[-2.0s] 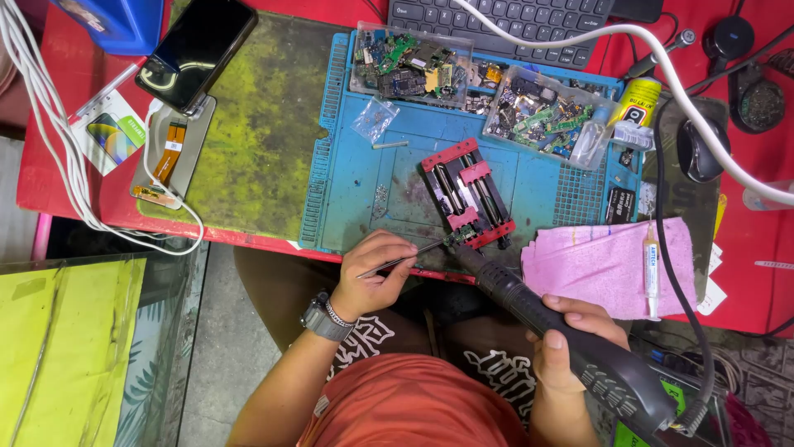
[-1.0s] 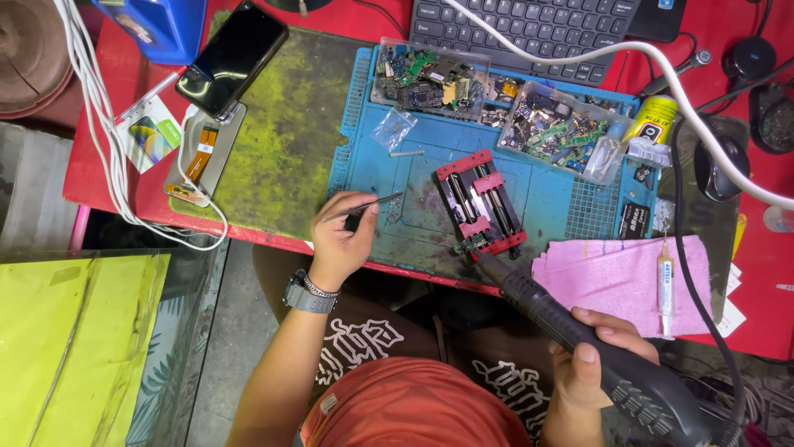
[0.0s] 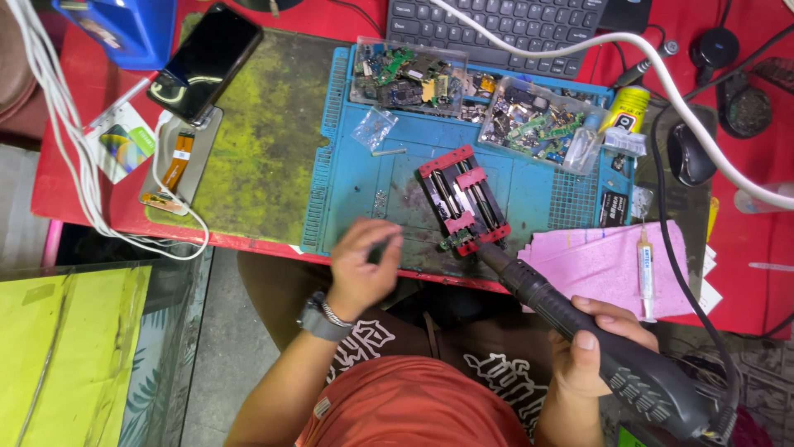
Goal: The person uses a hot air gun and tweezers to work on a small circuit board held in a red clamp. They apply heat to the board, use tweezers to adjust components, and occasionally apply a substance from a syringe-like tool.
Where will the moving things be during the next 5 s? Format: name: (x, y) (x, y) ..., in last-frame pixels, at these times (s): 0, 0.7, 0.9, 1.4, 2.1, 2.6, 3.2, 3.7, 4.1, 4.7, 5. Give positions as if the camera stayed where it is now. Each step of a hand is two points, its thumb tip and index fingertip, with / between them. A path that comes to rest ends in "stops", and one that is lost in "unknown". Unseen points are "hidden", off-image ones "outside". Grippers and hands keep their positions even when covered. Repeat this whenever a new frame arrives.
black hot air gun: (592, 340) (576, 334) (575, 332) (570, 328) (568, 327) (572, 328) stops
metal tweezers: (380, 246) (418, 260) stops
left hand: (398, 237)/(399, 231) (434, 254)/(436, 252) stops
right hand: (584, 332)/(608, 323) (569, 324)/(590, 313) (566, 320)/(589, 310) (561, 316)/(584, 306) (561, 317)/(582, 304) (564, 317)/(587, 305) stops

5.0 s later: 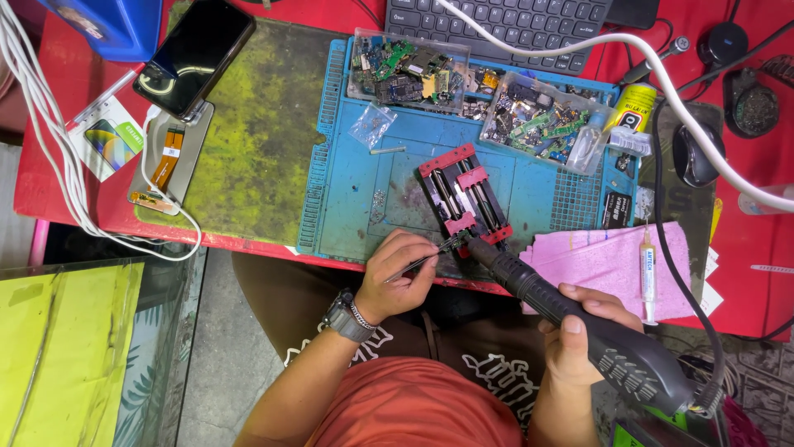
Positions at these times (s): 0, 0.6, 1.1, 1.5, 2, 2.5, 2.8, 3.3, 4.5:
black hot air gun: (579, 330) (590, 327) (586, 326) (582, 326) (587, 326) (581, 327) (579, 326) (617, 334) (627, 329)
metal tweezers: (417, 262) (417, 263) (417, 263) (417, 262) (416, 264) (416, 264) (417, 264) (334, 255) (339, 205)
left hand: (434, 257)/(437, 255) (435, 256)/(438, 254) (434, 257)/(437, 255) (435, 257)/(436, 255) (435, 257)/(436, 255) (435, 257)/(437, 255) (436, 257)/(437, 255) (361, 239)/(363, 239) (349, 204)/(350, 196)
right hand: (572, 319)/(592, 307) (582, 318)/(603, 306) (577, 316)/(597, 302) (573, 314)/(594, 301) (580, 316)/(599, 303) (573, 318)/(594, 303) (571, 317)/(593, 302) (624, 325)/(634, 310) (628, 321)/(642, 307)

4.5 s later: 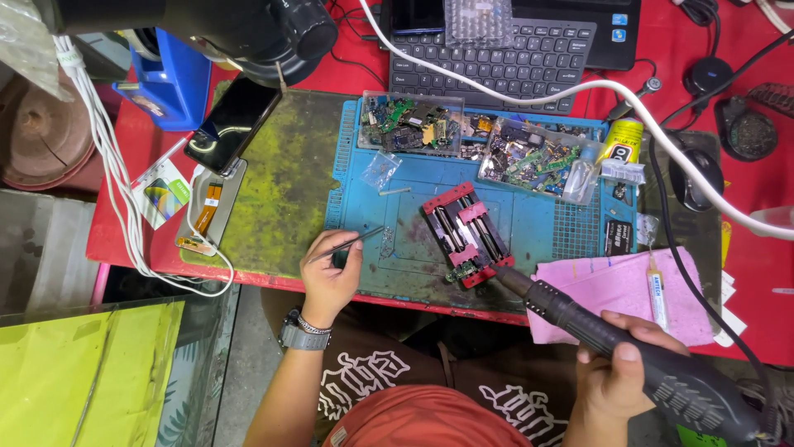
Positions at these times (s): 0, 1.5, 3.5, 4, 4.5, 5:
black hot air gun: (625, 355) (645, 361) hidden hidden hidden hidden
metal tweezers: (349, 243) (346, 249) (349, 242) (347, 240) (348, 244) (361, 277)
left hand: (357, 242)/(358, 235) (356, 246)/(358, 240) (355, 241)/(353, 238) (355, 240)/(355, 233) (354, 244)/(353, 239) (376, 274)/(376, 270)
right hand: (624, 346)/(640, 333) (644, 355)/(658, 340) outside unknown

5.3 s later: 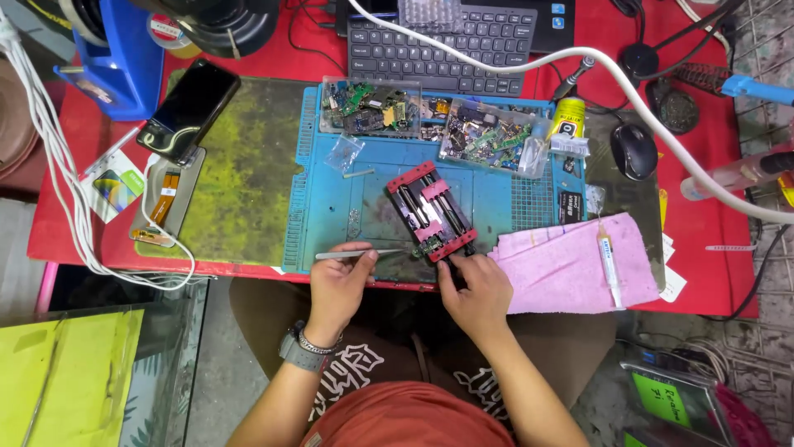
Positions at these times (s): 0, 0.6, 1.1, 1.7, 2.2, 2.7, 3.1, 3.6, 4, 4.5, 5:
metal tweezers: (357, 253) (365, 250) (365, 254) (283, 111) (292, 127) (430, 133) (463, 140) (458, 138) (439, 126) (426, 120) (429, 118)
small green circuit board: (428, 246) (428, 246) (428, 248) (351, 106) hidden hidden hidden hidden hidden hidden hidden
left hand: (373, 253)/(371, 246) (379, 250)/(377, 243) (379, 251)/(379, 248) (301, 106)/(308, 108) (313, 122)/(315, 125) (445, 139)/(447, 130) (471, 143)/(478, 135) (464, 143)/(471, 134) (445, 134)/(449, 128) (436, 129)/(439, 125) (439, 123)/(441, 120)
right hand: (440, 265)/(448, 261) (442, 265)/(449, 265) (440, 277)/(446, 267) (444, 276)/(447, 275) (450, 275)/(450, 275) (531, 216)/(528, 243) (521, 216)/(521, 240) stops

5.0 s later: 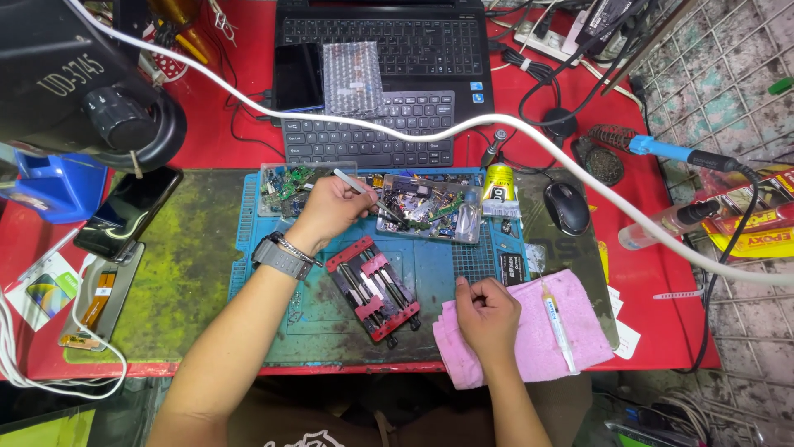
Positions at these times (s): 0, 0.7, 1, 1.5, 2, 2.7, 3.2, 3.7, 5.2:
metal tweezers: (365, 194) (333, 236) (297, 329) (300, 338) (304, 335) stops
small green circuit board: (404, 223) (402, 254) (370, 324) stops
left hand: (375, 197)/(378, 194) (341, 235)/(341, 233) (304, 326)/(302, 321) (306, 332)/(304, 329) (309, 331)/(308, 327) stops
right hand: (462, 281)/(467, 305) (463, 281)/(467, 302) (469, 281)/(473, 299) (394, 342)/(396, 337) (390, 343)/(396, 337) (398, 344)/(408, 329) (412, 337)/(409, 325) (406, 340)/(407, 326) (389, 344)/(399, 333)

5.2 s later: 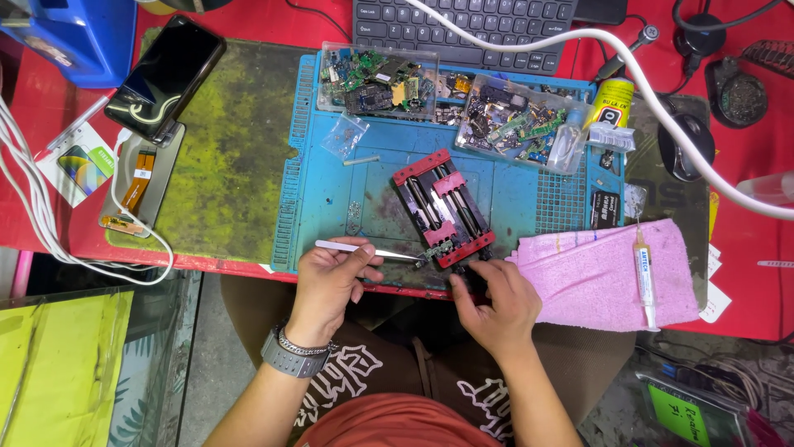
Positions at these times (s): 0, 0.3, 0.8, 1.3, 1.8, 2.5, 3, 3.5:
right hand: (456, 274)/(469, 264) (457, 274)/(466, 268) (457, 282)/(458, 276) (456, 276)/(463, 268) (460, 277)/(480, 258) (450, 277)/(467, 271) stops

